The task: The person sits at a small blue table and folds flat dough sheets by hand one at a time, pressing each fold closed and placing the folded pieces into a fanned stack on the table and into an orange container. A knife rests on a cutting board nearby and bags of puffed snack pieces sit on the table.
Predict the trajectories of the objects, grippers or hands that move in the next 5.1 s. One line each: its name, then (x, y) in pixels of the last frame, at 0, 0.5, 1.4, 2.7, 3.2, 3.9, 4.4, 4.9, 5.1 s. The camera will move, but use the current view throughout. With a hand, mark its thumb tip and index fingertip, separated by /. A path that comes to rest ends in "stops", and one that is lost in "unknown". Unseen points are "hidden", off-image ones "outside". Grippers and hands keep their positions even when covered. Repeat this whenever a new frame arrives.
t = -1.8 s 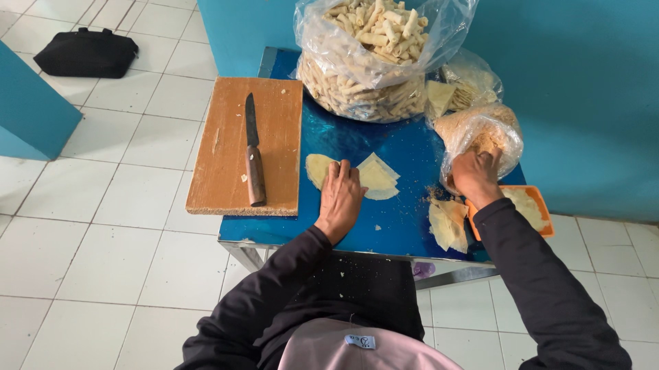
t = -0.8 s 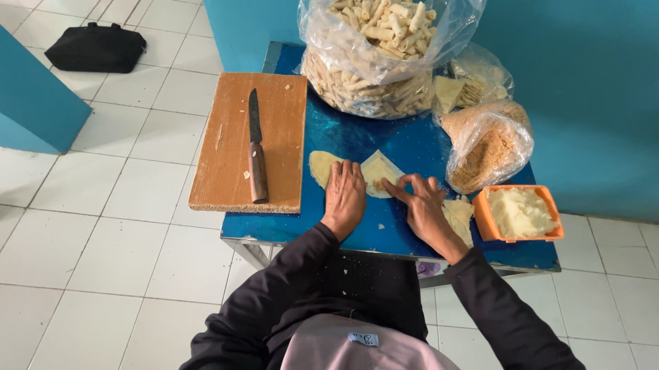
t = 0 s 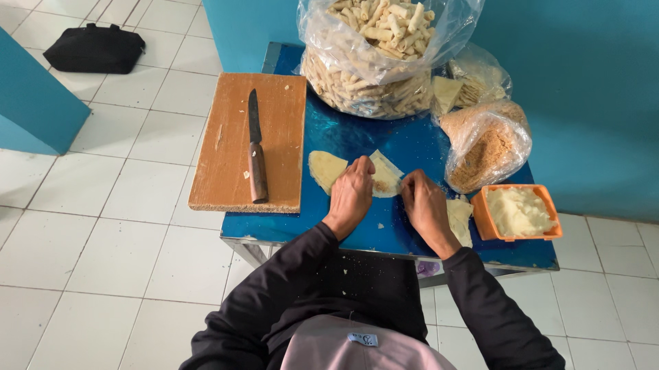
thin dough wrapper: (384, 179) (386, 179) (381, 177) (379, 179) (378, 174) (382, 157) hidden hidden hidden
left hand: (367, 178)/(368, 170) (377, 190)/(375, 174) (372, 181)/(373, 183) (375, 175)/(373, 175) (369, 178)/(372, 173) (361, 201)/(375, 182) (365, 192)/(376, 182) (361, 177)/(358, 170) (359, 176)/(359, 169)
right hand: (404, 184)/(409, 185) (399, 183)/(406, 183) (387, 177)/(391, 176) (382, 185)/(385, 180) (392, 189)/(384, 172) (383, 159)/(381, 132) (468, 1)/outside (469, 165)/(464, 170) (467, 168)/(460, 174)

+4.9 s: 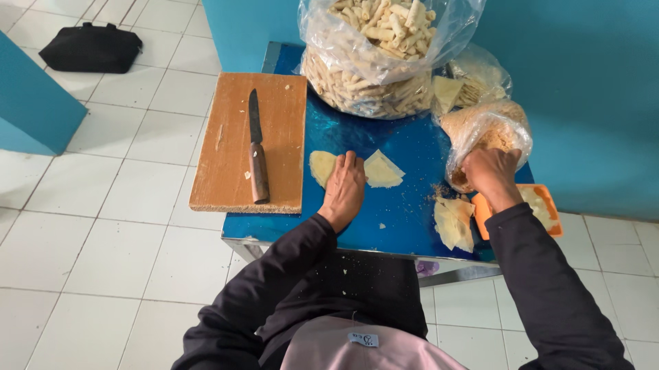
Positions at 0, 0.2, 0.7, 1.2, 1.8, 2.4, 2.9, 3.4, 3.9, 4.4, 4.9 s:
left hand: (361, 177)/(358, 170) (359, 175)/(359, 169) (362, 171)/(366, 165) (368, 185)/(374, 168) (368, 178)/(374, 168) (372, 184)/(376, 170) (379, 190)/(379, 169) (380, 191)/(379, 173) (373, 168)/(373, 166) (369, 171)/(369, 172) (370, 165)/(369, 166)
right hand: (468, 165)/(463, 170) (466, 168)/(459, 173) (408, 167)/(407, 166) (411, 188)/(382, 175) (389, 178)/(393, 170) (397, 180)/(405, 178) (393, 180)/(393, 175) (390, 174)/(394, 170) (384, 169)/(384, 167) stops

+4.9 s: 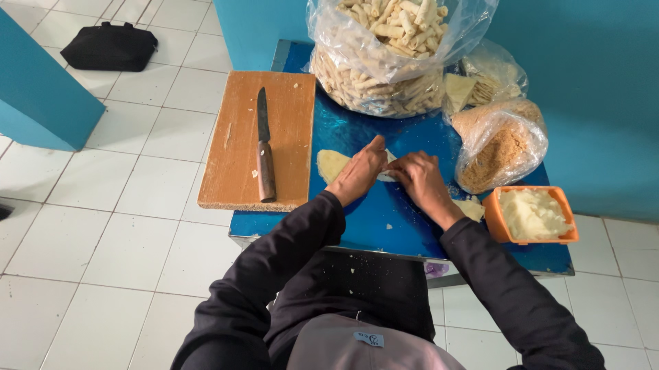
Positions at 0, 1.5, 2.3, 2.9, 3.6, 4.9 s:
thin dough wrapper: (386, 173) (423, 134) hidden hidden hidden hidden
thin dough wrapper: hidden (395, 168) (404, 194) (386, 199) stops
left hand: (380, 164)/(378, 165) (367, 170)/(370, 160) (392, 181)/(387, 179) (366, 196)/(367, 178) (374, 194)/(376, 177) (379, 206)/(382, 185)
right hand: (390, 173)/(393, 169) (422, 132)/(422, 107) (488, 159)/(484, 162) (435, 170)/(437, 169) (423, 227)/(394, 204) (396, 216)/(391, 204)

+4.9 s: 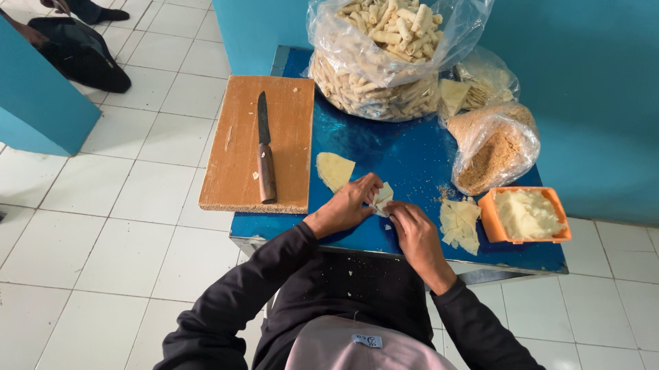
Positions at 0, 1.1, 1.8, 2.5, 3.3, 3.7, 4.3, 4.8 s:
stack of yellow dough sheets: (334, 170) (334, 170) (334, 170) (334, 170) (341, 174) (346, 173) (360, 195) (380, 217)
thin dough wrapper: (382, 199) (382, 197) (381, 191) (383, 188) (390, 173) (460, 15) hidden hidden
left hand: (376, 209)/(379, 188) (377, 205)/(374, 198) (381, 190)/(377, 189) (377, 189)/(380, 183) (338, 168)/(335, 152) (348, 169)/(344, 154) (362, 190)/(364, 174) (371, 163)/(373, 155)
right hand: (393, 218)/(388, 207) (383, 207)/(385, 200) (383, 199)/(389, 195) (390, 193)/(391, 188) (394, 177)/(392, 167) (462, 9)/outside (362, 195)/(368, 169) (389, 219)/(394, 200)

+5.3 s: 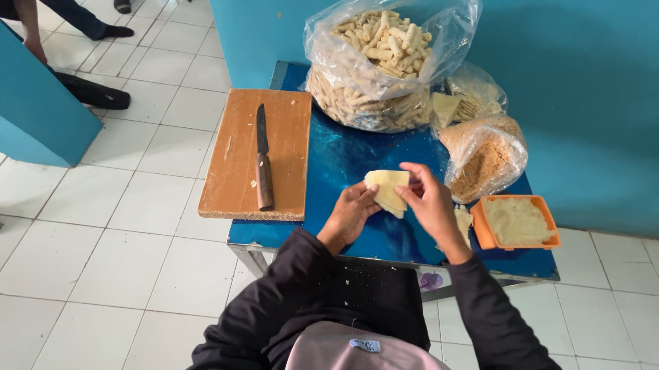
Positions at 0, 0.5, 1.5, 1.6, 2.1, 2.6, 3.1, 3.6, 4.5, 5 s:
stack of yellow dough sheets: (388, 190) (377, 194) (375, 187) (373, 186) (363, 193) (362, 191) (357, 196) (350, 190) (363, 198) (366, 199)
thin dough wrapper: hidden hidden hidden hidden hidden hidden (397, 179) (384, 184) (392, 182) (392, 182)
left hand: (374, 184)/(389, 182) (371, 188)/(376, 189) (357, 183)/(371, 182) (357, 185)/(372, 184) (359, 186)/(360, 184) (349, 187)/(354, 189) (343, 191)/(346, 194) (343, 187)/(341, 191) (366, 191)/(365, 190) (361, 193)/(362, 193)
right hand: (395, 188)/(402, 166) (388, 184)/(389, 181) (376, 206)/(384, 190) (374, 194)/(378, 186) (410, 172)/(409, 171) (385, 189)/(386, 180) (410, 171)/(407, 168) (392, 195)/(387, 190) (383, 196)/(378, 192) (391, 195)/(386, 194)

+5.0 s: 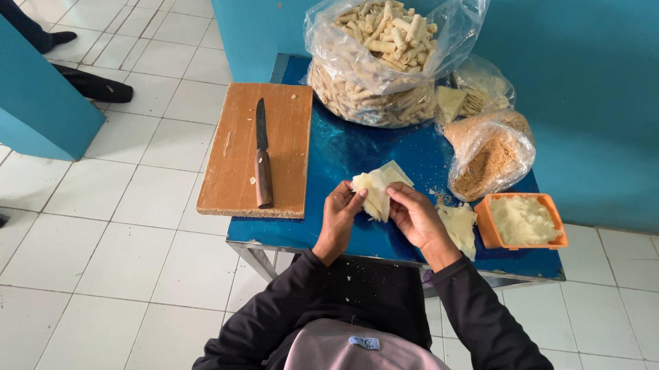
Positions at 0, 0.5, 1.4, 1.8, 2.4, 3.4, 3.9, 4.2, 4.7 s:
stack of yellow dough sheets: (369, 195) (348, 185) (364, 192) (362, 191) (370, 199) (351, 191) (361, 202) (351, 194) (353, 193)
thin dough wrapper: (381, 192) (394, 178) (393, 178) hidden hidden hidden hidden hidden hidden
left hand: (364, 189)/(365, 189) (338, 180)/(342, 176) (359, 191)/(360, 194) (345, 184)/(349, 187) (370, 195)/(369, 194) (346, 186)/(343, 187) (356, 196)/(352, 197) (339, 184)/(337, 188) (337, 186)/(344, 191)
right hand: (394, 191)/(389, 190) (409, 175)/(408, 170) (373, 194)/(377, 188) (423, 173)/(419, 172) (391, 199)/(390, 195) (390, 208)/(387, 202) (395, 195)/(393, 191) (406, 189)/(403, 183) (385, 219)/(383, 206)

